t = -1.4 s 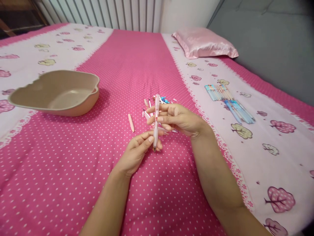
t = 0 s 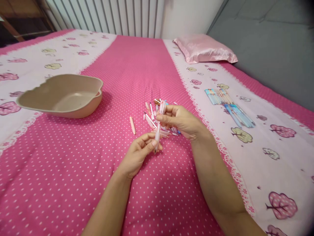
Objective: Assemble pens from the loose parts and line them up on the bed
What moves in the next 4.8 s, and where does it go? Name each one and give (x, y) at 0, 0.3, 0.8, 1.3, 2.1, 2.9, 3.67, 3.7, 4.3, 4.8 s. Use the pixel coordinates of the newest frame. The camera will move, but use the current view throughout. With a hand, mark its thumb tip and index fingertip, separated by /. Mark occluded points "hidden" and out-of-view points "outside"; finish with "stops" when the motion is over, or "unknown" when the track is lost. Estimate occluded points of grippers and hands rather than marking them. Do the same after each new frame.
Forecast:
right hand: (155, 119)/(157, 117) (156, 118)/(152, 112) (157, 116)/(151, 106) (156, 119)/(149, 110) (154, 124)/(157, 119) (156, 125)/(148, 115) (156, 127)/(146, 114) (156, 127)/(146, 114) (155, 126)/(146, 113) (151, 127)/(147, 114)

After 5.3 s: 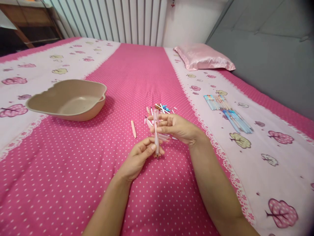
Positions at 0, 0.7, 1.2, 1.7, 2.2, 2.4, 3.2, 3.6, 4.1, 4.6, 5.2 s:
pink translucent pen: (156, 134) (156, 133) (156, 132) (155, 135) (153, 135) (152, 135) (140, 131) (127, 132) (142, 111) (233, 120) (232, 118)
left hand: (157, 146)/(162, 144) (157, 145)/(161, 144) (156, 144)/(161, 141) (159, 147)/(163, 145) (159, 149)/(159, 148) (159, 150)/(158, 149) (150, 139)/(147, 139) (143, 136)/(143, 130) (146, 136)/(142, 128) (148, 137)/(145, 132) (150, 138)/(146, 134)
right hand: (155, 131)/(148, 119) (155, 132)/(147, 120) (153, 129)/(146, 120) (151, 135)/(143, 124) (148, 137)/(140, 126) (147, 137)/(141, 127) (144, 138)/(142, 124) (142, 142)/(146, 137) (151, 120)/(150, 122) (234, 126)/(232, 125) (233, 125)/(236, 125)

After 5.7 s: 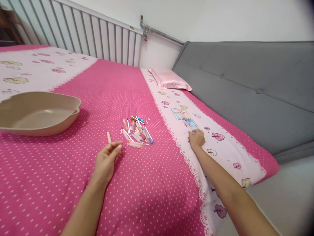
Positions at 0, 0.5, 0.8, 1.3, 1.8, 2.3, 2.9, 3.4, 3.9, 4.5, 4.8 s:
lavender pen lower barrel: hidden hidden hidden hidden (137, 139) (137, 139) (123, 140) (112, 145) (116, 147) (119, 147) (123, 147)
white ink refill: hidden hidden hidden hidden hidden hidden hidden hidden (142, 130) (140, 119) (132, 117)
left hand: (125, 146)/(122, 144) (125, 146)/(122, 143) (125, 146)/(123, 144) (125, 147)/(123, 146) (126, 148)/(125, 147) (128, 148)/(127, 147) (124, 145)/(122, 141) (114, 143)/(115, 139) (120, 145)/(122, 143) (122, 145)/(124, 145) (128, 149)/(129, 145)
right hand: (190, 131)/(193, 131) (194, 133)/(196, 134) (195, 135)/(197, 134) (154, 121)/(156, 115) (142, 133)/(139, 133) (141, 142)/(139, 139) (125, 145)/(124, 142) (124, 139)/(124, 133) (140, 130)/(137, 128) (140, 122)/(138, 121) (130, 123)/(130, 122)

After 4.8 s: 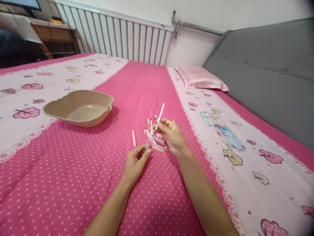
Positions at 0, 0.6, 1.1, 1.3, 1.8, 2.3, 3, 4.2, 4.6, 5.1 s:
white ink refill: (160, 117) (154, 122) (152, 129) (157, 132) (160, 135) (154, 141) (149, 138) (143, 136) stops
right hand: (157, 124)/(156, 122) (150, 128)/(152, 129) (149, 138)/(151, 138) (154, 143)/(152, 141) (157, 136)/(151, 137) (175, 125)/(172, 122) (165, 141)/(169, 139) (170, 131)/(167, 129) (156, 135)/(152, 129) (158, 133)/(158, 133)

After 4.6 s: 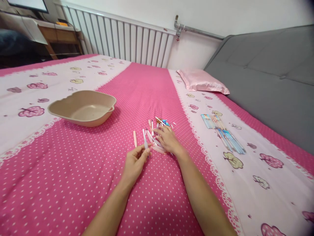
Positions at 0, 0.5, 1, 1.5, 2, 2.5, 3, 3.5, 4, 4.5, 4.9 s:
lavender pen lower barrel: (146, 146) (146, 146) (146, 146) (151, 149) (151, 149) (151, 149) (151, 149) (151, 149) (152, 149) (150, 149) (152, 150)
white ink refill: (144, 136) (144, 136) (144, 136) (153, 140) (153, 140) (153, 141) hidden hidden hidden hidden hidden
lavender pen upper barrel: hidden (160, 129) (164, 128) (163, 122) (158, 127) (156, 129) (155, 130) (155, 130) (154, 131) (154, 147) (155, 132)
left hand: (152, 149)/(153, 145) (152, 148)/(153, 145) (152, 149)/(153, 145) (155, 153)/(157, 148) (155, 153)/(158, 148) (154, 152)/(158, 148) (155, 153)/(159, 149) (154, 154)/(159, 150) (154, 152)/(159, 148) (151, 151)/(154, 146) (156, 155)/(152, 151)
right hand: (157, 136)/(153, 130) (159, 135)/(159, 134) (163, 130)/(160, 126) (160, 128)/(159, 123) (155, 135)/(154, 129) (153, 139)/(152, 134) (152, 140)/(152, 134) (153, 139)/(152, 134) (151, 143)/(153, 135) (150, 154)/(150, 147) (151, 144)/(152, 136)

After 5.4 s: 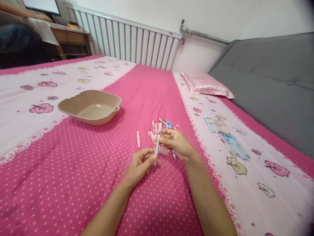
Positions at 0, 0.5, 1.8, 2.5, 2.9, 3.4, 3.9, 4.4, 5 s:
lavender pen upper barrel: (159, 132) (161, 129) (178, 132) (180, 129) (167, 136) (168, 136) (167, 135) (171, 127) (167, 131)
right hand: (157, 140)/(156, 134) (159, 136)/(158, 130) (175, 135)/(174, 133) (175, 130)/(175, 130) (164, 138)/(163, 138) (168, 140)/(167, 141) (165, 137)/(166, 140) (165, 131)/(165, 132) (162, 136)/(164, 134)

